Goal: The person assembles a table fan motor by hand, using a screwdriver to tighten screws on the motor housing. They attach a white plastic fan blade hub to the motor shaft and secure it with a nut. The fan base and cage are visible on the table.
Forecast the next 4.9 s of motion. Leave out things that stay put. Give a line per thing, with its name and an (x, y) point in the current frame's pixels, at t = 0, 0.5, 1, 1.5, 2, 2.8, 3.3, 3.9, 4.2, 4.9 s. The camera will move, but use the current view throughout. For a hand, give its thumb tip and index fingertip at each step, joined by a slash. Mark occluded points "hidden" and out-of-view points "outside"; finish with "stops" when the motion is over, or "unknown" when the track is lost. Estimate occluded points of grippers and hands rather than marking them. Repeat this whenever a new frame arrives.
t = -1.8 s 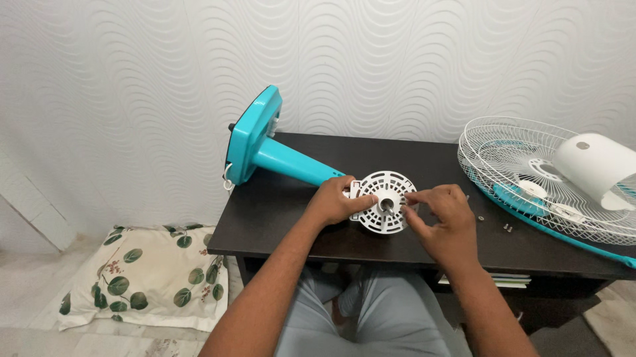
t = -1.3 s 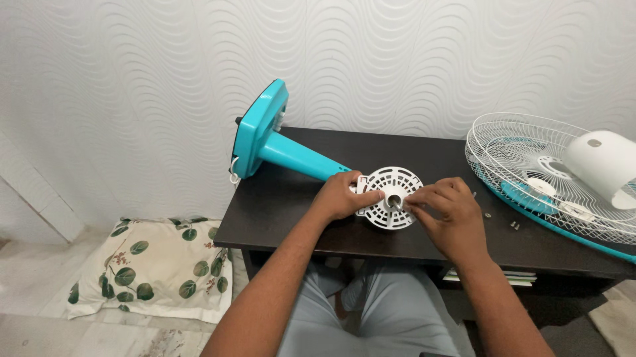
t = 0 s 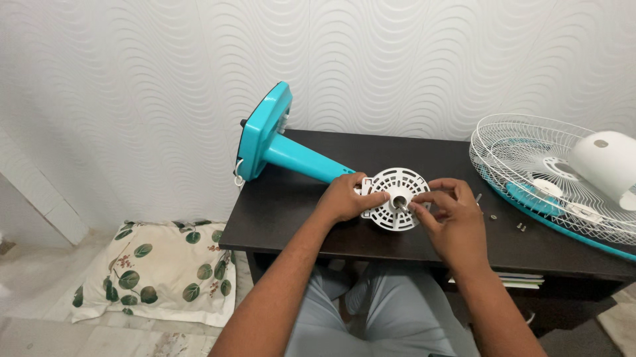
right hand: (412, 208)/(417, 198) (414, 206)/(425, 196) (416, 204)/(432, 188) (416, 212)/(420, 202) (417, 214)/(421, 204) (414, 208)/(432, 190) (413, 209)/(432, 188) (414, 210)/(418, 198) (417, 209)/(418, 198) (414, 211)/(423, 201)

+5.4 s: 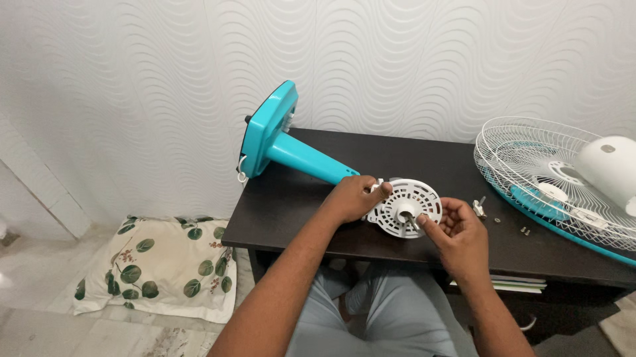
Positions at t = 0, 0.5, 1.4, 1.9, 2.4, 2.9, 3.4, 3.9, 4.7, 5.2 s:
yellow-handled screwdriver: hidden hidden hidden hidden (477, 232) (477, 232) (477, 232) (477, 232) (477, 232) (462, 228)
left hand: (392, 185)/(371, 200) (372, 165)/(368, 204) (371, 163)/(372, 202) (373, 162)/(371, 201) (374, 162)/(372, 201) (373, 161)/(368, 201) (376, 163)/(370, 200) (395, 187)/(374, 201) (400, 196)/(378, 201) (401, 194)/(379, 198)
right hand: (422, 218)/(434, 205) (423, 226)/(436, 213) (421, 218)/(433, 202) (425, 220)/(428, 210) (421, 220)/(425, 209) (421, 219)/(427, 208) (422, 217)/(429, 206) (422, 212)/(427, 204) (447, 213)/(460, 203) (455, 235)/(461, 222)

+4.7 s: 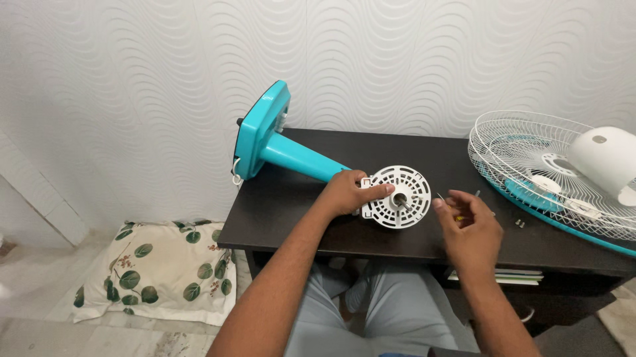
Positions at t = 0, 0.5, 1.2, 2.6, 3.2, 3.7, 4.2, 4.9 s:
yellow-handled screwdriver: (456, 215) (450, 220) (472, 227) (434, 231) stops
right hand: (437, 205)/(449, 196) (446, 227)/(452, 214) (462, 217)/(473, 209) (431, 231)/(440, 220) (439, 219)/(444, 225) (435, 233)/(446, 226) (451, 218)/(449, 235) (438, 224)/(449, 231)

